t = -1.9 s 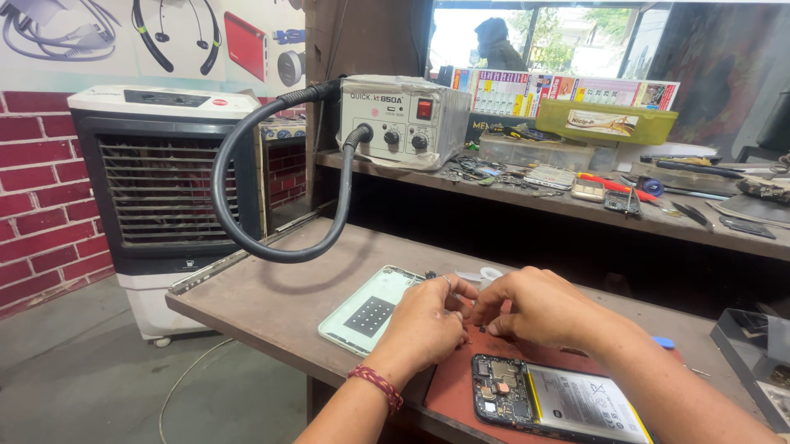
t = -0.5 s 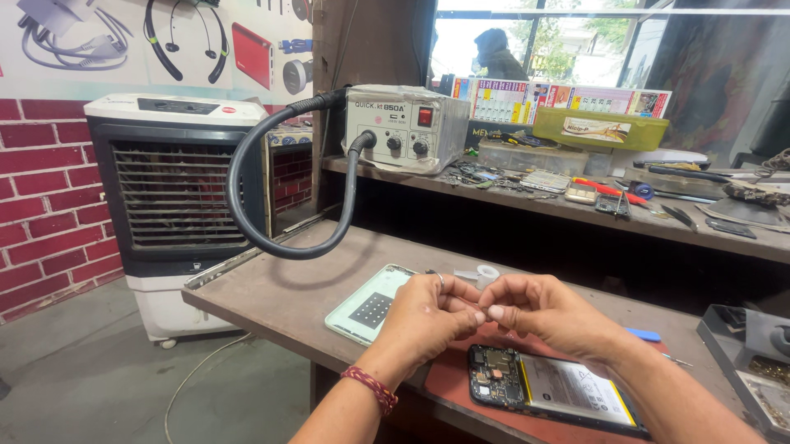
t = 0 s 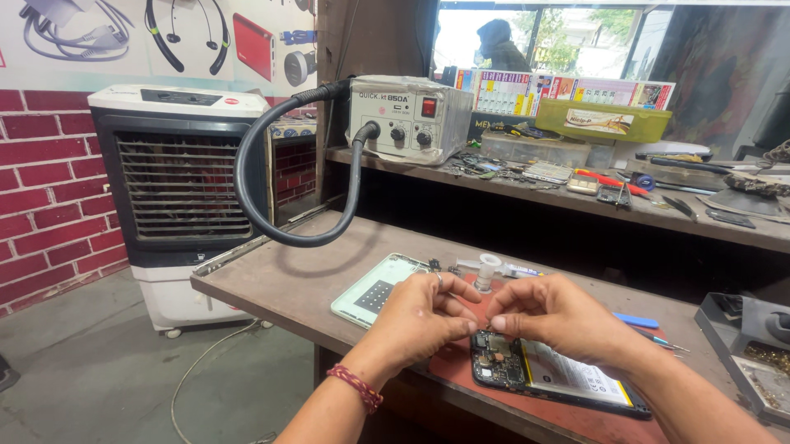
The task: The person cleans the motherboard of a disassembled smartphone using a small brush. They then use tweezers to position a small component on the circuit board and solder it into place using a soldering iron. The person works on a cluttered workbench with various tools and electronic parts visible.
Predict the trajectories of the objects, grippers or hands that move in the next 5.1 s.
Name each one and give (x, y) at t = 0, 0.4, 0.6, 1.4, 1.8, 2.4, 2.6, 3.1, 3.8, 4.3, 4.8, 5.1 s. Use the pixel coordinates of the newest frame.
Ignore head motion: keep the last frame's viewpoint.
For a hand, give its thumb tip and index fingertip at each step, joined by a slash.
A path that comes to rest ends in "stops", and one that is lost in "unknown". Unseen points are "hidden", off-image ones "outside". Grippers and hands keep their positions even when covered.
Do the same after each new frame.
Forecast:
small phone component: (484, 327) (486, 335) (488, 334) (477, 344) (476, 338) (478, 340) (479, 339) (481, 336) (478, 337) (479, 335) (480, 340) (476, 346)
left hand: (473, 327)/(474, 302) (466, 343)/(474, 318) (475, 342)/(479, 311) (460, 325)/(462, 302) (463, 340)/(468, 314) (469, 342)/(473, 312) (469, 338)/(472, 310) (469, 339)/(471, 310) (468, 336)/(474, 304) (473, 331)/(467, 298) (469, 345)/(470, 314) (467, 342)/(469, 313)
right hand: (497, 328)/(489, 326) (503, 340)/(488, 331) (505, 336)/(493, 332) (496, 350)/(487, 346) (489, 348)/(484, 338) (480, 342)/(472, 331) (481, 342)/(475, 333) (493, 340)/(486, 336) (480, 337)/(473, 325) (485, 333)/(477, 322) (489, 348)/(484, 336) (480, 345)/(474, 332)

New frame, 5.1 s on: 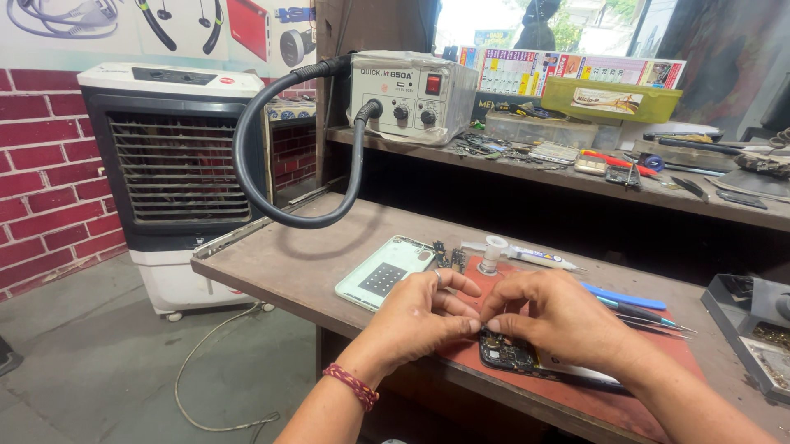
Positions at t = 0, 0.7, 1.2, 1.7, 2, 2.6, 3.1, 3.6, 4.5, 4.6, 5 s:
left hand: (475, 325)/(477, 296) (474, 325)/(476, 296) (475, 330)/(478, 296) (476, 329)/(478, 297) (478, 329)/(478, 297) (480, 334)/(478, 300) (487, 338)/(479, 300) (486, 338)/(480, 302) (491, 342)/(478, 301) (488, 340)/(480, 302) (483, 336)/(482, 300)
right hand: (488, 328)/(482, 315) (498, 339)/(486, 320) (497, 337)/(487, 324) (509, 335)/(494, 325) (502, 335)/(487, 324) (505, 341)/(490, 327) (506, 342)/(491, 330) (519, 342)/(498, 336) (506, 336)/(489, 328) (507, 334)/(493, 322) (504, 333)/(503, 326)

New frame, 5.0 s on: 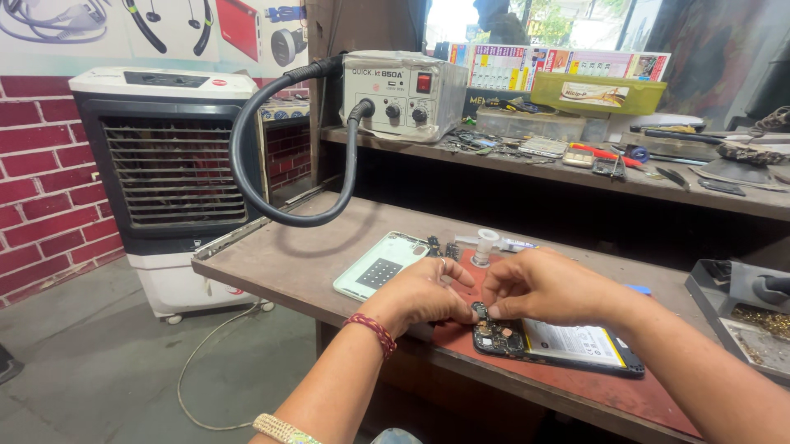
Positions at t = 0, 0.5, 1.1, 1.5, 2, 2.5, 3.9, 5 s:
small phone component: (480, 310) (477, 311) (480, 311) (480, 311) (480, 311) (483, 309) (482, 330) hidden
left hand: (472, 321)/(471, 287) (472, 323)/(469, 287) (471, 319)/(470, 283) (464, 313)/(466, 286) (471, 309)/(468, 291) (475, 309)/(476, 308) (478, 332)/(476, 323) (476, 334)/(474, 327)
right hand: (492, 316)/(491, 310) (488, 322)/(495, 311) (496, 312)/(508, 306) (514, 329)/(501, 319) (511, 331)/(493, 314) (496, 314)/(483, 306) (483, 336)/(490, 334) (483, 343)/(492, 327)

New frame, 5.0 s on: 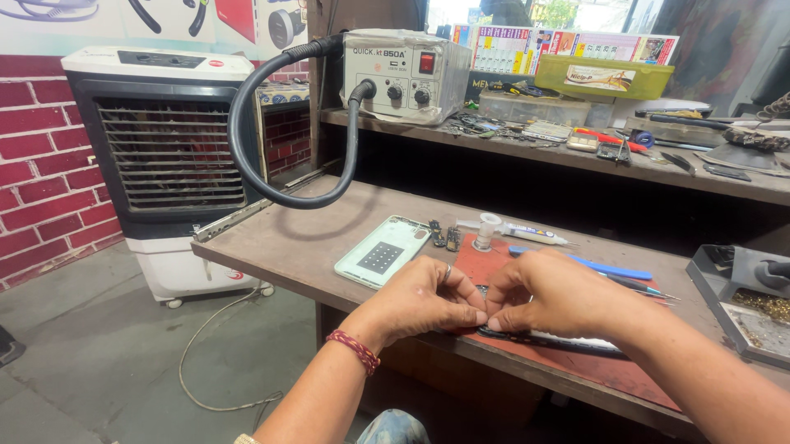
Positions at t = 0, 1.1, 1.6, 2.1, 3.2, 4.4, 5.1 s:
black tweezers: (652, 298) (652, 298) (652, 298) (618, 279) (534, 248) (536, 269) (534, 271)
small phone component: hidden (486, 312) hidden hidden (490, 238) (486, 317) (487, 318)
left hand: (479, 320)/(477, 314) (478, 314)/(475, 309) (485, 277)/(484, 278) (511, 267)/(512, 264) (482, 240)/(491, 229) (482, 317)/(483, 309) (480, 319)/(485, 310)
right hand: (487, 330)/(495, 314) (495, 323)/(499, 312) (583, 268)/(577, 262) (607, 292)/(601, 281) (509, 272)/(515, 262) (509, 272)/(502, 272) (507, 279)/(503, 272)

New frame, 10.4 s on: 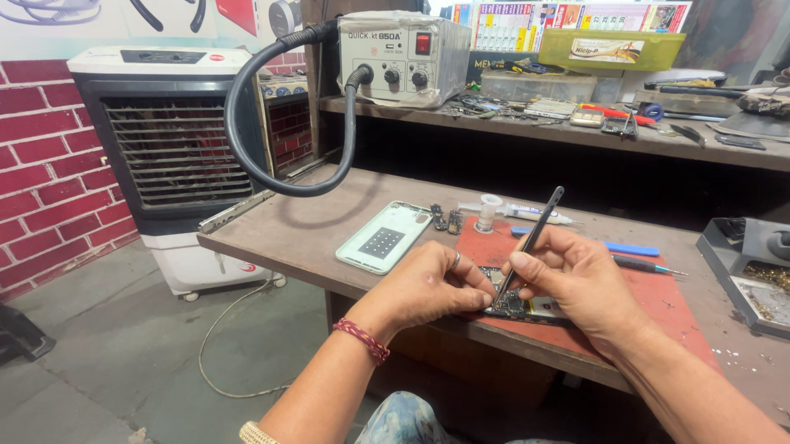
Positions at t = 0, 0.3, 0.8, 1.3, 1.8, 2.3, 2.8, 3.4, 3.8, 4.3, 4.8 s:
left hand: (484, 302)/(488, 295) (485, 302)/(487, 293) (485, 302)/(488, 296) (482, 302)/(486, 296) (485, 298)/(489, 296) (488, 296)/(489, 294) (486, 297)/(490, 293) (484, 297)/(488, 291) (482, 291)/(488, 288) stops
right hand: (515, 257)/(508, 247) (515, 256)/(508, 251) (516, 256)/(507, 247) (522, 252)/(518, 250) (522, 248)/(517, 248) (523, 248)/(514, 248) (520, 252)/(516, 257) (515, 253)/(510, 259) (524, 246)/(518, 246) (530, 243)/(525, 241) (525, 243)/(516, 240)

